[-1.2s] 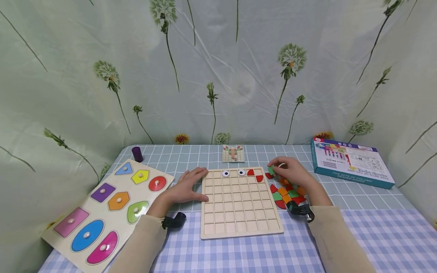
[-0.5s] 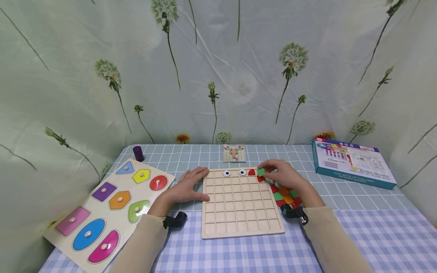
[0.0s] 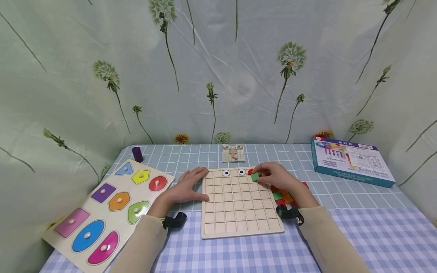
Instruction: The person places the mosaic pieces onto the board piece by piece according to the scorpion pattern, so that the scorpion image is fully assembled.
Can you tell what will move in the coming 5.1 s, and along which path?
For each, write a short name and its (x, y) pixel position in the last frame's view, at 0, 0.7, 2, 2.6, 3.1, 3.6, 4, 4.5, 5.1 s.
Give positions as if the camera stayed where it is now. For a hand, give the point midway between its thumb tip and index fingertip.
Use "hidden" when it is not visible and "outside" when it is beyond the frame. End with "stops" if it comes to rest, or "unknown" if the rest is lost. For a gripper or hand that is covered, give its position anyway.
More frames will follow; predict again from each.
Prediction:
red quarter-circle mosaic tile: (270, 175) (270, 175) (270, 175) (270, 175) (270, 174) (269, 174) (265, 168) (256, 168) (247, 171)
right hand: (253, 178) (252, 178) (269, 171) (268, 176) (269, 176) (268, 174) (264, 168) (256, 167) (246, 170)

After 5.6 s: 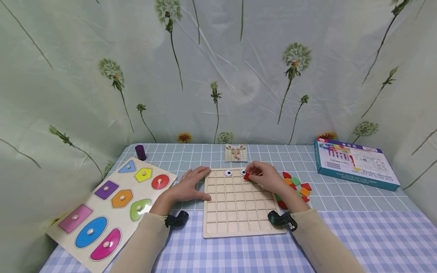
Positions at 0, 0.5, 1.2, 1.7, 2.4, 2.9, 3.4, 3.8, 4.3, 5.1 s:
orange square mosaic tile: (288, 181) (288, 181) (288, 181) (288, 181) (288, 181) (288, 181) (287, 181) (286, 179) (281, 176) (257, 168)
right hand: (246, 175) (243, 179) (243, 181) (245, 181) (261, 169) (281, 178) (284, 183) (283, 180) (276, 174) (255, 169)

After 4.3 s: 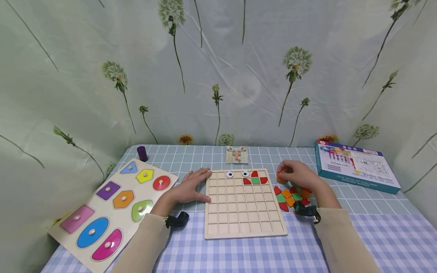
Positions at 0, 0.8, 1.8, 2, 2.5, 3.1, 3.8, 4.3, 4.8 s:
orange square mosaic tile: (281, 177) (258, 169) (243, 179) (242, 179) (241, 179) (240, 181) stops
right hand: (277, 176) (256, 170) (240, 180) (239, 180) (239, 180) (239, 182) (239, 182) (250, 170) (272, 161)

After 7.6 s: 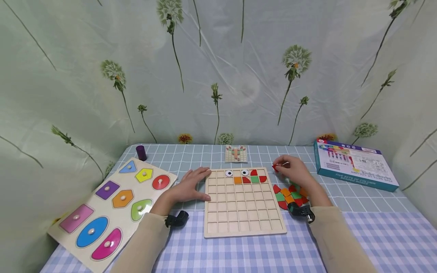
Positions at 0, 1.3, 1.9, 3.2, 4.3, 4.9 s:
red quarter-circle mosaic tile: (276, 167) (232, 177) (229, 182) stops
right hand: (274, 167) (231, 176) (226, 180) (265, 178) (291, 181) (292, 183)

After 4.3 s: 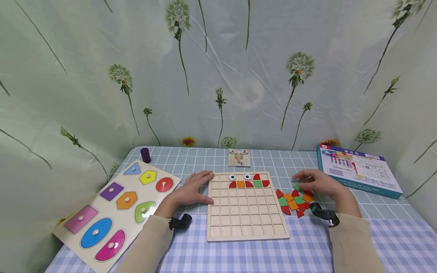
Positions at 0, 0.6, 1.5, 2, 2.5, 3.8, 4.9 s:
green square mosaic tile: (298, 187) (297, 185) (289, 177) (280, 175) (270, 173) (231, 181) (224, 184)
right hand: (294, 185) (295, 187) (287, 176) (279, 175) (269, 173) (228, 181) (223, 185)

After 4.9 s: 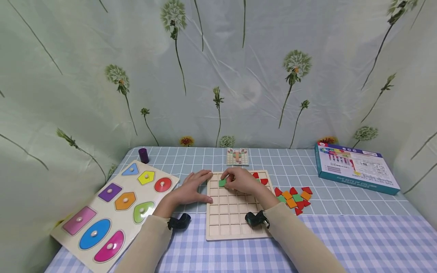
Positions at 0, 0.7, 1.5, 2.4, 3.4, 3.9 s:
right hand: (221, 184) (221, 183) (224, 188) (270, 188) (275, 192) (275, 188)

